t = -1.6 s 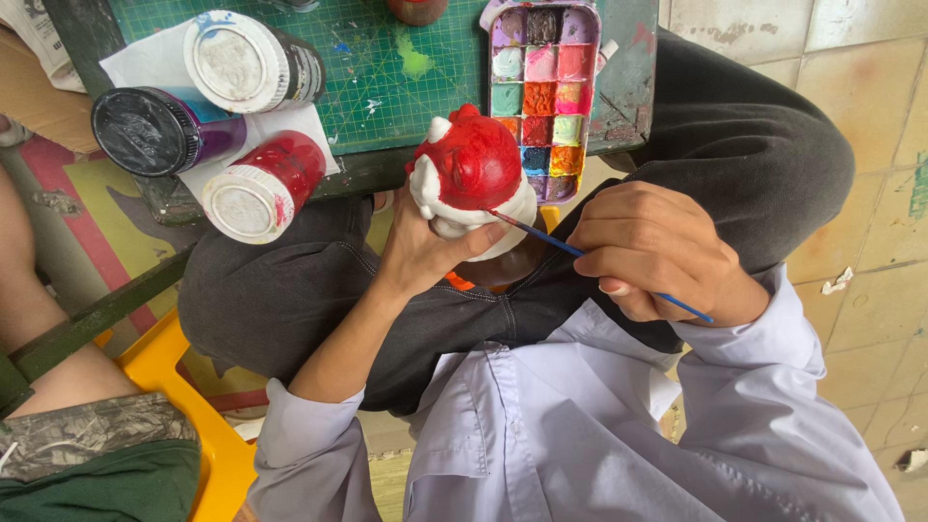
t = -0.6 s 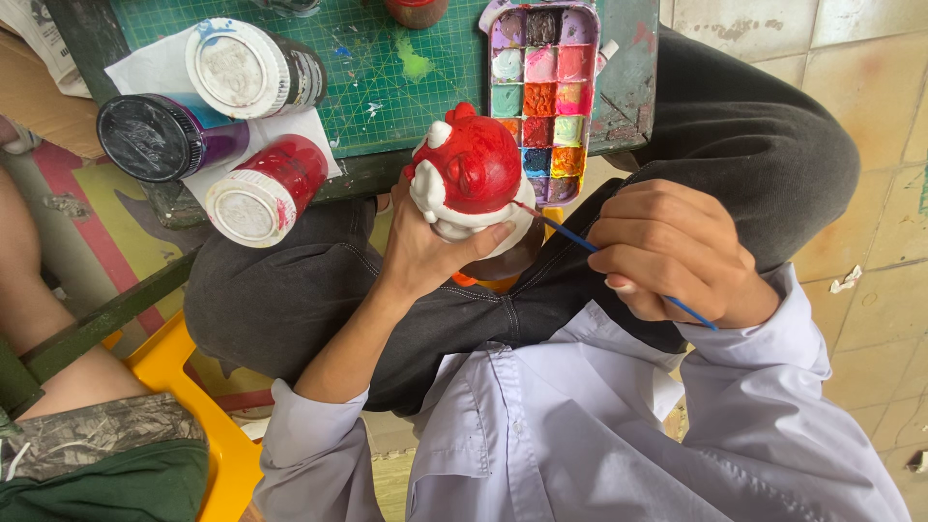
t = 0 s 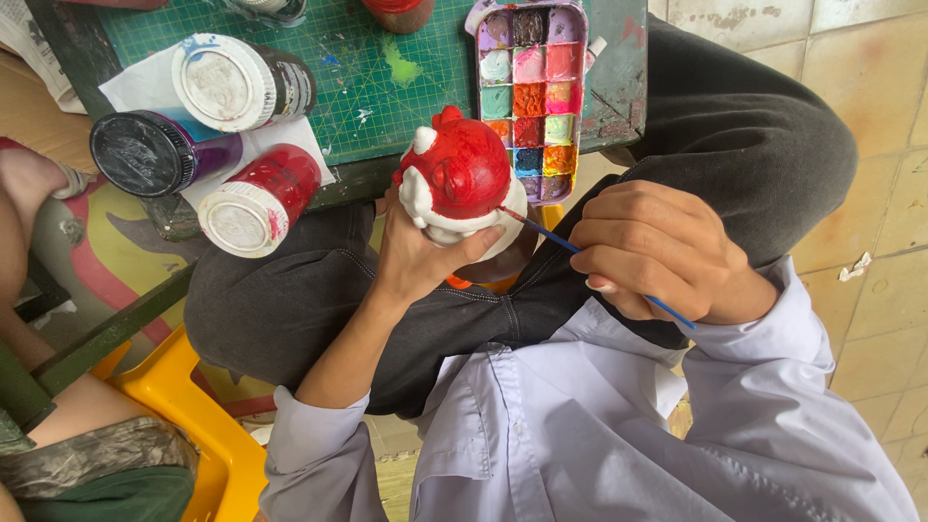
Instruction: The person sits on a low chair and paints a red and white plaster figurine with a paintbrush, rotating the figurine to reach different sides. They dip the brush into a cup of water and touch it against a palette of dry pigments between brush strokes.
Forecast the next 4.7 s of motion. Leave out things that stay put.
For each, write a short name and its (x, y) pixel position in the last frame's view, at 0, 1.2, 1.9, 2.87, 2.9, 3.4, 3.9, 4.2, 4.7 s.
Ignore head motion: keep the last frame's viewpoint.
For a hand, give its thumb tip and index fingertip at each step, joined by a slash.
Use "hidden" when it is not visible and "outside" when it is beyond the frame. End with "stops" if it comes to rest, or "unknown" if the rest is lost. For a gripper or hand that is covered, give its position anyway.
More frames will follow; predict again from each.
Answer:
red and white plaster figurine: (464, 194) (464, 195) (461, 209) (464, 205) (464, 206) (466, 201) (463, 200) (465, 205) (464, 215)
thin blue paintbrush: (596, 267) (634, 248) (641, 263) (609, 325) (607, 324) (595, 329) (628, 304) (625, 319) (653, 264)
left hand: (497, 238)/(464, 163) (483, 250)/(454, 164) (468, 270)/(454, 182) (488, 264)/(463, 175) (487, 263)/(462, 175) (491, 256)/(437, 162) (497, 248)/(431, 160) (491, 260)/(453, 163) (474, 271)/(464, 181)
right hand: (575, 259)/(584, 241) (632, 244)/(622, 235) (641, 268)/(622, 250) (623, 338)/(611, 303) (611, 353)/(603, 312) (592, 362)/(590, 320) (618, 325)/(608, 294) (619, 340)/(608, 302) (652, 260)/(633, 252)

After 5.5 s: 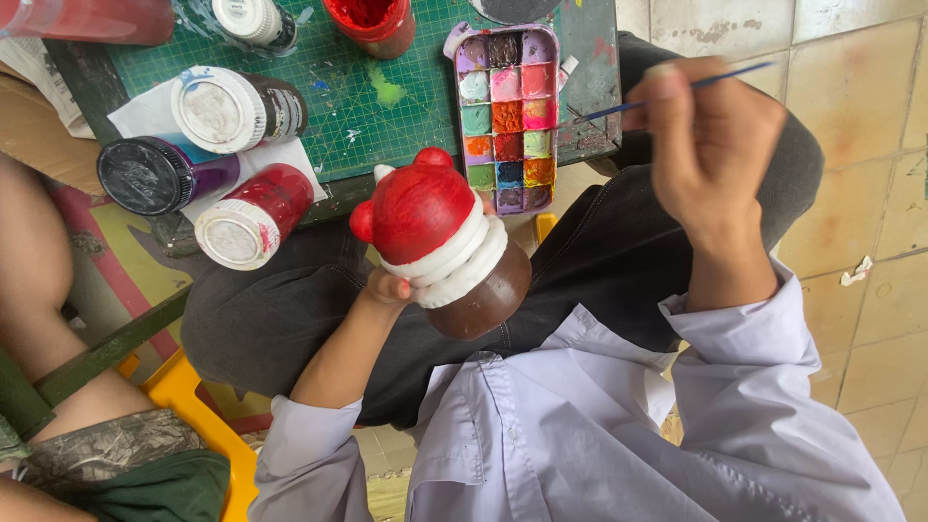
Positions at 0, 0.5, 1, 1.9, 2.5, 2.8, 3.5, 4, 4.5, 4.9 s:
red and white plaster figurine: (447, 246) (489, 286) (492, 267) (483, 254) (457, 282) (454, 264) (457, 249) (454, 251) (438, 254) (447, 249)
thin blue paintbrush: (660, 96) (540, 132) (516, 127) (571, 85) (705, 217) (683, 239) (612, 282) (620, 263) (678, 140) (567, 87)
left hand: (424, 268)/(458, 186) (464, 303)/(507, 249) (472, 292)/(499, 243) (463, 281)/(488, 229) (421, 284)/(471, 205) (413, 265)/(464, 174) (417, 265)/(465, 165) (407, 277)/(460, 170) (393, 286)/(453, 175) (406, 281)/(453, 213)
right hand: (665, 75)/(642, 94) (525, 135)/(544, 125) (506, 132)/(533, 127) (563, 75)/(571, 84) (782, 219)/(720, 201) (760, 261)/(697, 220) (632, 327)/(605, 268) (637, 293)/(613, 249) (684, 114)/(657, 119) (554, 70)/(558, 73)

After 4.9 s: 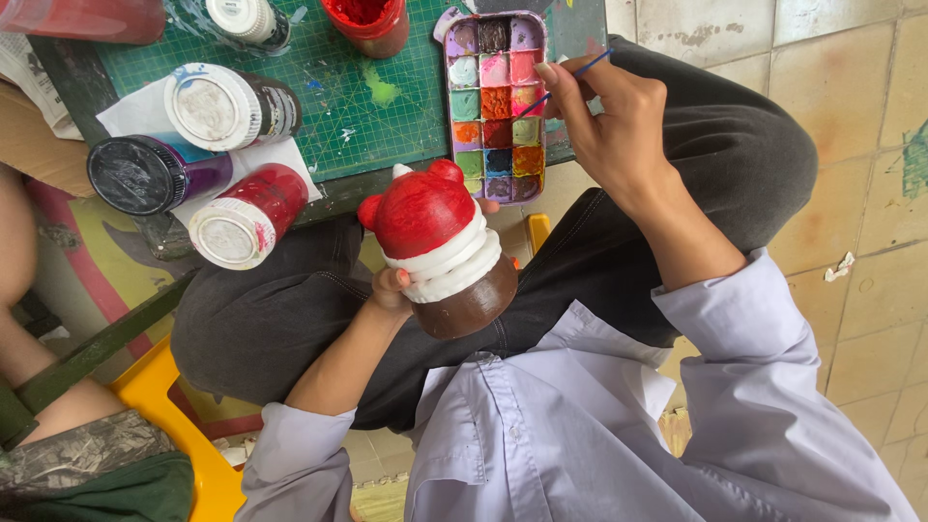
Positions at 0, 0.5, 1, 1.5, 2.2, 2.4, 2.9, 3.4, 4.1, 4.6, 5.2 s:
red and white plaster figurine: (442, 248) (456, 245) (459, 223) (457, 215) (447, 222) (445, 224) (450, 226) (450, 222) (452, 223) (454, 217) (454, 195)
thin blue paintbrush: (560, 86) (708, 146) (596, 249) (596, 240) (603, 212) (593, 255) (604, 233) (591, 270) (601, 276) (568, 315) (523, 321)
left hand: (402, 280)/(448, 212) (425, 273)/(452, 191) (452, 271)/(434, 170) (452, 265)/(434, 169) (440, 270)/(435, 182) (440, 275)/(435, 182) (450, 280)/(434, 175) (454, 280)/(417, 173) (461, 278)/(426, 177) (469, 272)/(429, 174) (492, 239)/(426, 163)
right hand: (547, 68)/(551, 72) (759, 118)/(710, 133) (602, 261)/(589, 231) (591, 249)/(586, 222) (592, 201)/(589, 200) (586, 246)/(581, 234) (607, 236)/(592, 223) (593, 275)/(578, 253) (591, 290)/(574, 250) (571, 338)/(560, 290) (514, 344)/(524, 295)

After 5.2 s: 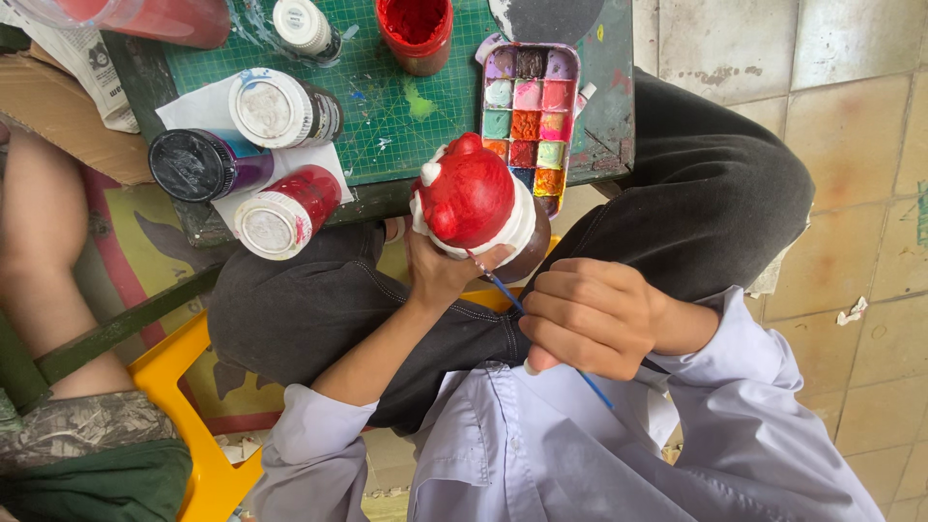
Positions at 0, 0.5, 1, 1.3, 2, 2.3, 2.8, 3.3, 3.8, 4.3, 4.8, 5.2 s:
red and white plaster figurine: (477, 207) (481, 227) (473, 258) (476, 254) (445, 190) (448, 203) (470, 173) (477, 137) (496, 195) (497, 196) (506, 149) (470, 150)
thin blue paintbrush: (539, 328) (623, 281) (628, 315) (617, 318) (702, 157) (683, 144) (672, 75) outside (722, 66) (682, 74) (657, 45) (712, 45)
left hand: (510, 251)/(452, 175) (492, 280)/(450, 185) (458, 288)/(478, 190) (460, 288)/(475, 186) (496, 206)/(428, 151) (501, 216)/(436, 161) (528, 225)/(451, 140) (441, 164)/(466, 91) (455, 239)/(491, 168) (447, 156)/(522, 119) (481, 207)/(500, 122) (453, 190)/(480, 114)
right hand: (530, 349)/(542, 303) (603, 314)/(600, 272) (654, 332)/(617, 299) (624, 355)/(598, 307) (762, 139)/(708, 160) (748, 95)/(695, 141) (743, 40)/(695, 78) outside/(726, 6) (817, 27)/(736, 69) (741, 105)/(700, 103) (711, 65)/(680, 66) (784, 46)/(729, 56)

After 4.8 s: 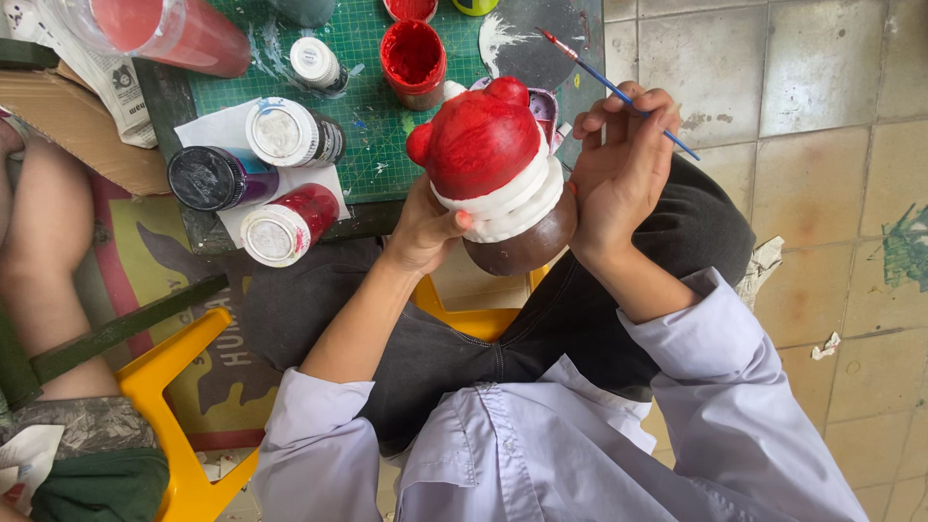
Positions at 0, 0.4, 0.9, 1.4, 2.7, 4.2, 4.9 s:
red and white plaster figurine: (490, 177) (458, 176) (429, 241) (437, 241) (449, 233) (456, 227) (465, 210)
thin blue paintbrush: (621, 94) (665, 97) (552, 174) (531, 177) (624, 252) (599, 246) (594, 248)
left hand: (465, 226)/(487, 153) (440, 211)/(469, 145) (405, 293)/(438, 180) (412, 279)/(453, 189) (439, 283)/(462, 179) (460, 279)/(454, 175) (487, 258)/(442, 164)
right hand: (665, 114)/(641, 112) (722, 101)/(679, 107) (535, 174)/(549, 168) (516, 180)/(532, 170) (661, 266)/(621, 249) (594, 264)/(586, 237) (579, 255)/(572, 232)

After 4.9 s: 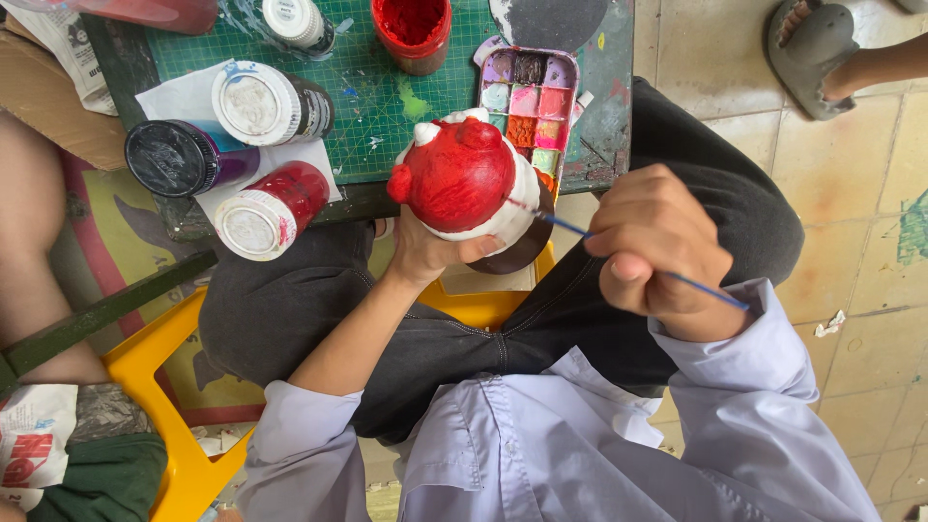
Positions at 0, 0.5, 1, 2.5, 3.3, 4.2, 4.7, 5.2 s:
red and white plaster figurine: (470, 193) (472, 190) (479, 191) (473, 177) (473, 177) (474, 226) stops
thin blue paintbrush: (628, 252) (602, 281) (556, 311) (584, 273) (560, 302) (645, 279) (656, 278) (647, 191)
left hand: (495, 247)/(445, 139) (491, 245)/(461, 146) (499, 244)/(469, 145) (501, 222)/(466, 142) (497, 224)/(459, 137) (457, 281)/(478, 153) stops
right hand: (611, 263)/(599, 230) (575, 284)/(574, 258) (536, 337)/(550, 293) (553, 274)/(549, 259) (542, 308)/(545, 274) (673, 289)/(638, 264) (673, 290)/(641, 264) (674, 179)/(632, 187)

